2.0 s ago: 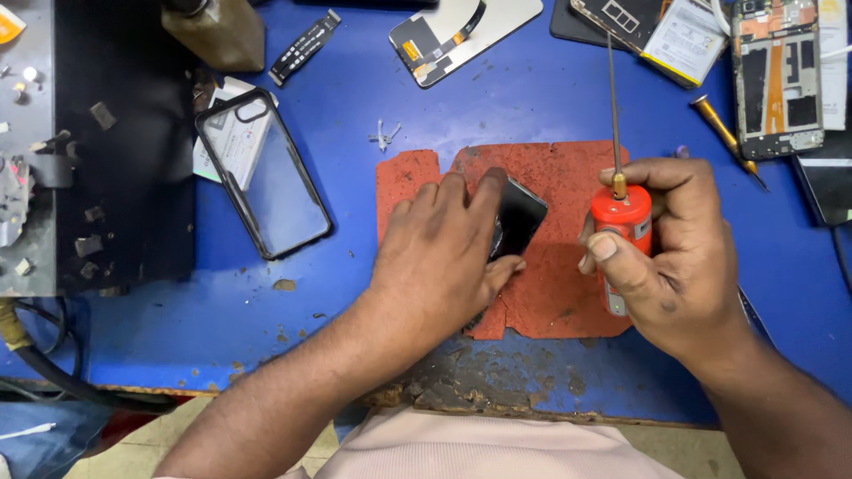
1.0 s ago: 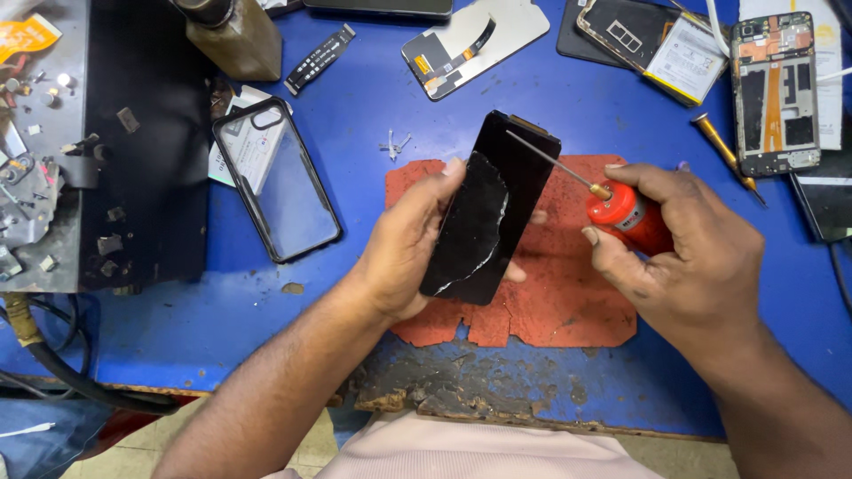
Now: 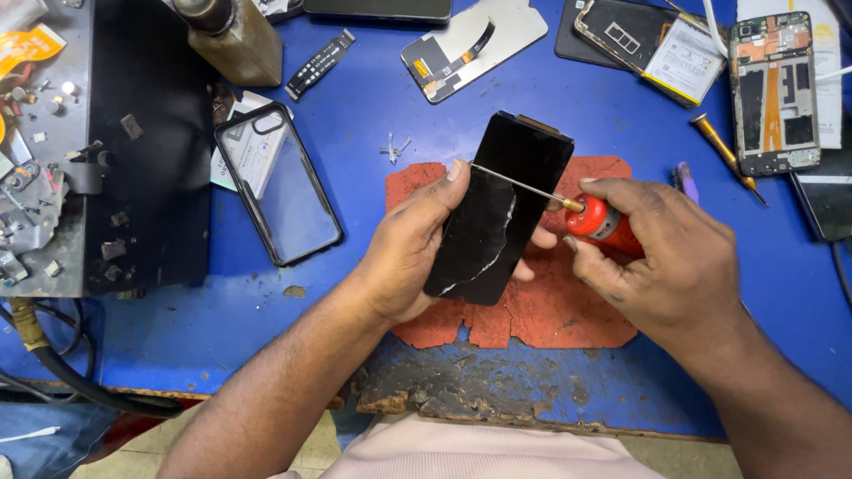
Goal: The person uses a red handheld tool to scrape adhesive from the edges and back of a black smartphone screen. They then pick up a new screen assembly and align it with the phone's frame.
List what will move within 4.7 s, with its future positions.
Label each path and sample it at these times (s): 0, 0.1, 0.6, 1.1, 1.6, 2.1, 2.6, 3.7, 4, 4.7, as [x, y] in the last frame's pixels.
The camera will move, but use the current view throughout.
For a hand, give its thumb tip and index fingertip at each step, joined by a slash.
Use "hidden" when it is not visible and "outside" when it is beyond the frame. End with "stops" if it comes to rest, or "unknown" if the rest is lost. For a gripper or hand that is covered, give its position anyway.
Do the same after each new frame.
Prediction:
black smartphone screen: [499, 209] [500, 206] [499, 194] [489, 185] [471, 169] [451, 154] [507, 214] [519, 200] [513, 199] [507, 190]
red rotary tool with metal rod: [602, 224] [601, 224] [610, 222] [609, 225] [609, 227] [624, 226] [604, 222] [600, 233] [666, 213] [589, 240]
grey wad of adhesive: hidden hidden hidden [487, 185] [492, 189] [515, 178] [514, 166] [499, 184] [597, 120] [491, 189]
left hand: [454, 159]/[538, 175] [451, 158]/[537, 171] [446, 152]/[524, 170] [433, 142]/[511, 143] [407, 125]/[494, 122] [381, 113]/[475, 109] [464, 194]/[536, 186] [470, 175]/[536, 157] [472, 171]/[532, 159] [409, 154]/[525, 163]
right hand: [576, 239]/[595, 186] [575, 240]/[595, 187] [580, 236]/[604, 188] [577, 237]/[601, 193] [581, 242]/[602, 196] [594, 238]/[615, 189] [572, 238]/[616, 189] [572, 250]/[610, 201] [611, 217]/[681, 178] [561, 257]/[591, 205]

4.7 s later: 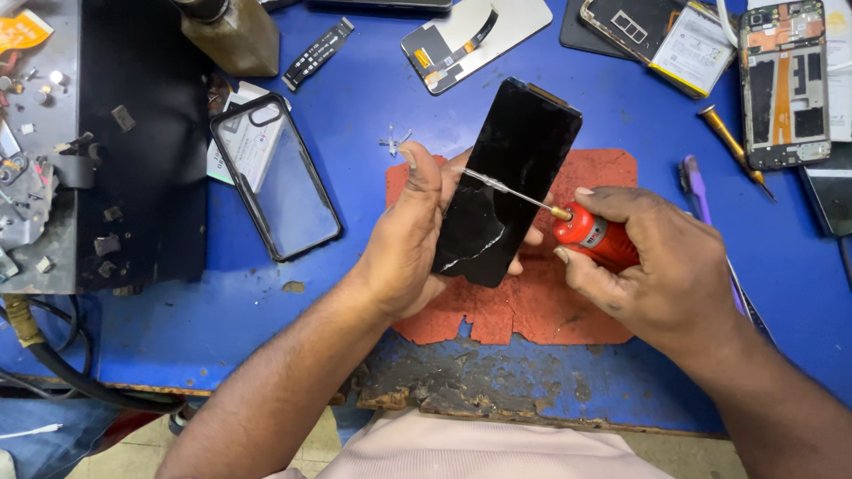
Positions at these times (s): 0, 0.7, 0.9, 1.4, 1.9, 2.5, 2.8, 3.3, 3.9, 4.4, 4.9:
black smartphone screen: [506, 184] [509, 174] [510, 172] [511, 170] [506, 172] [507, 165] [507, 165] [501, 159] [503, 161] [509, 169] [507, 203]
red rotary tool with metal rod: [591, 234] [597, 231] [598, 231] [606, 230] [592, 237] [614, 226] [627, 221] [599, 235] [625, 224] [728, 183] [661, 200]
grey wad of adhesive: [490, 182] [491, 182] [492, 183] [496, 178] [487, 191] [506, 169] [520, 159] [485, 192] [515, 167] [551, 130] [589, 90]
left hand: [405, 147]/[525, 156] [432, 141]/[526, 160] [442, 143]/[523, 168] [443, 144]/[525, 168] [444, 142]/[527, 172] [440, 138]/[525, 168] [437, 138]/[526, 166] [432, 134]/[514, 149] [435, 134]/[521, 158] [445, 138]/[527, 159] [502, 207]/[516, 161]
right hand: [563, 251]/[593, 199] [567, 251]/[604, 201] [568, 250]/[603, 199] [569, 245]/[609, 193] [565, 256]/[596, 200] [580, 243]/[618, 189] [591, 232]/[635, 181] [568, 251]/[603, 200] [586, 235]/[630, 183] [682, 197]/[747, 148] [627, 208]/[668, 156]

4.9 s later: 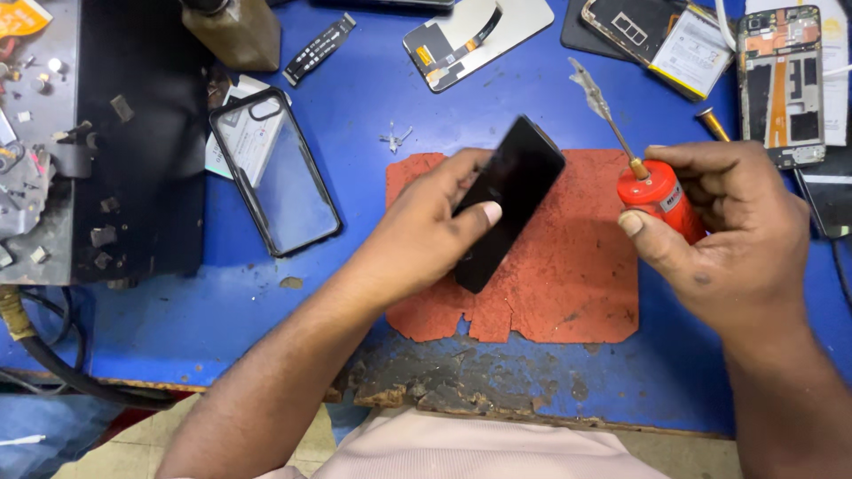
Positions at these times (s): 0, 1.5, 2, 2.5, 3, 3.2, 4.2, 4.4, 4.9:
black smartphone screen: [507, 202] [498, 227] [498, 227] [498, 227] [498, 227] [523, 222] [474, 124] [457, 118] [420, 102]
red rotary tool with metal rod: [660, 202] [523, 293] [491, 334] [577, 267] [642, 226] [656, 223] [644, 203] [626, 216] [609, 221]
grey wad of adhesive: [591, 92] [453, 119] [233, 11] [389, 136] [398, 138] [398, 138] hidden hidden hidden
left hand: [502, 206]/[517, 160] [461, 141]/[491, 153] [281, 30]/[313, 50] [368, 133]/[367, 129] [504, 250]/[478, 184] [510, 270]/[506, 176] [427, 117]/[470, 92] [377, 107]/[455, 59] [398, 153]/[412, 53]
right hand: [626, 209]/[667, 158] [527, 285]/[501, 252] [488, 335]/[474, 295] [575, 273]/[576, 223] [643, 233]/[661, 187] [656, 228]/[676, 182] [619, 221]/[646, 166] [598, 235]/[626, 181] [580, 237]/[608, 181]

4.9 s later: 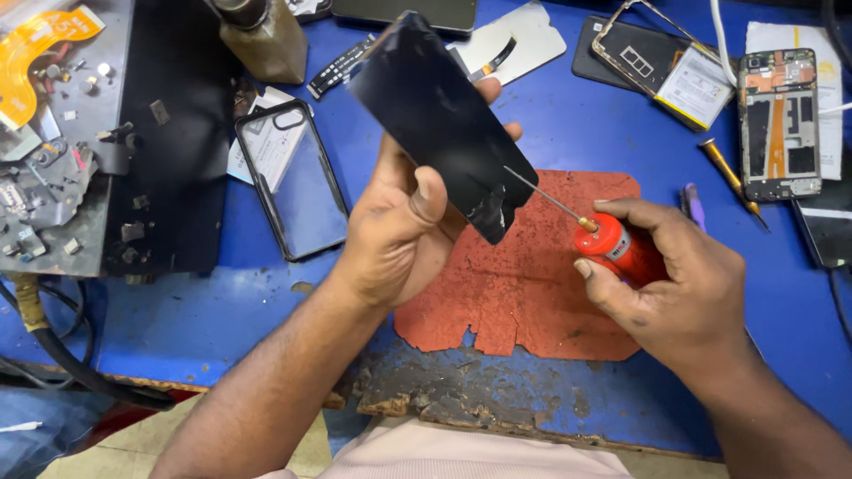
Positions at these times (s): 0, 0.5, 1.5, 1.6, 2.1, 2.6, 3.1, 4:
black smartphone screen: [445, 129] [441, 128] [431, 124] [430, 124] [420, 118] [412, 116] [432, 129] [433, 139]
red rotary tool with metal rod: [614, 246] [613, 252] [595, 264] [595, 263] [593, 265] [589, 267] [594, 266] [584, 280]
left hand: [425, 175]/[438, 84] [434, 215]/[419, 66] [426, 210]/[431, 76] [423, 212]/[427, 73] [420, 208]/[416, 65] [415, 203]/[409, 64] [427, 210]/[427, 79] [409, 200]/[384, 54]
right hand: [585, 260]/[613, 209] [585, 265]/[606, 214] [564, 283]/[589, 228] [565, 283]/[589, 228] [563, 285]/[586, 231] [561, 286]/[584, 234] [568, 284]/[590, 229] [558, 294]/[579, 239]

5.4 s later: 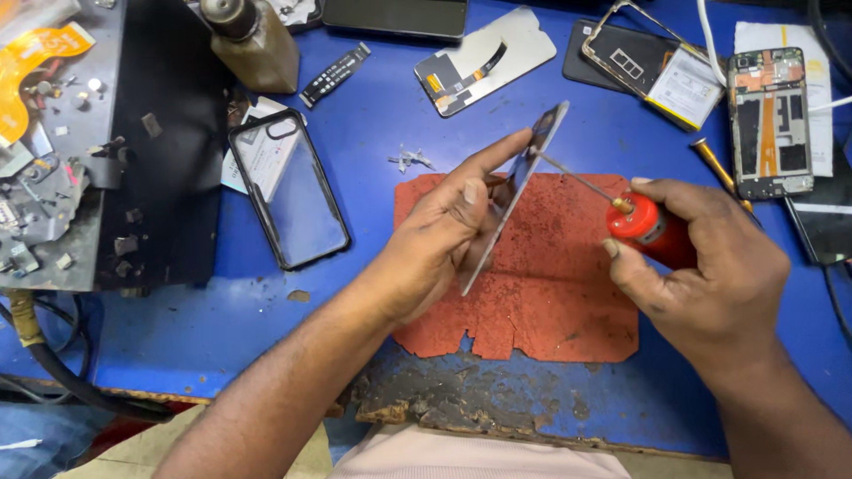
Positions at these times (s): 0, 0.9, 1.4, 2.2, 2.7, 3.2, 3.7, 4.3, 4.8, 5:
black smartphone screen: [513, 197] [512, 196] [514, 194] [497, 176] [507, 190] [514, 195] [520, 209] [526, 217] [503, 201] [498, 208]
red rotary tool with metal rod: [647, 226] [629, 237] [629, 235] [578, 276] [592, 262] [606, 254] [624, 246] [687, 221] [688, 223] [678, 224]
left hand: [488, 177]/[518, 138] [501, 202]/[513, 131] [501, 203]/[513, 133] [488, 186]/[492, 114] [497, 198]/[503, 125] [507, 205]/[511, 131] [514, 234]/[525, 146] [518, 262]/[543, 156] [477, 170]/[509, 160] [478, 178]/[501, 160]
right hand: [613, 236]/[647, 188] [596, 248]/[623, 201] [599, 248]/[626, 203] [565, 288]/[567, 239] [571, 273]/[584, 227] [583, 265]/[605, 221] [593, 256]/[622, 210] [646, 224]/[697, 182] [649, 226]/[693, 179] [641, 230]/[684, 184]

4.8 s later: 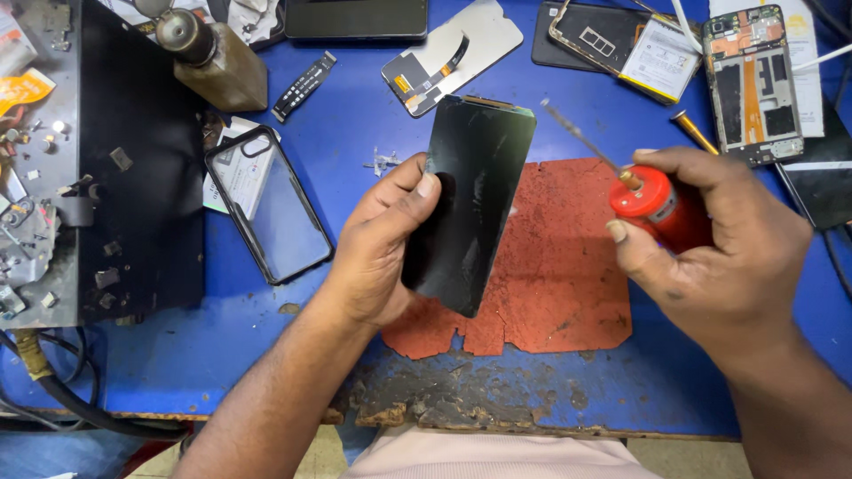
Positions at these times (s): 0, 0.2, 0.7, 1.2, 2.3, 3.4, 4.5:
black smartphone screen: [469, 204] [464, 210] [473, 230] [468, 228] [440, 193] [419, 172] [435, 183]
red rotary tool with metal rod: [656, 206] [647, 208] [636, 215] [623, 225] [555, 279] [541, 286] [546, 286]
left hand: [437, 176]/[472, 161] [439, 184]/[463, 163] [452, 202]/[485, 172] [450, 200]/[482, 176] [420, 170]/[449, 143] [397, 158]/[419, 129] [410, 162]/[431, 133]
right hand: [619, 213]/[656, 161] [611, 218]/[647, 167] [601, 223]/[630, 176] [594, 234]/[613, 186] [547, 287]/[539, 241] [536, 298]/[524, 255] [532, 294]/[527, 254]

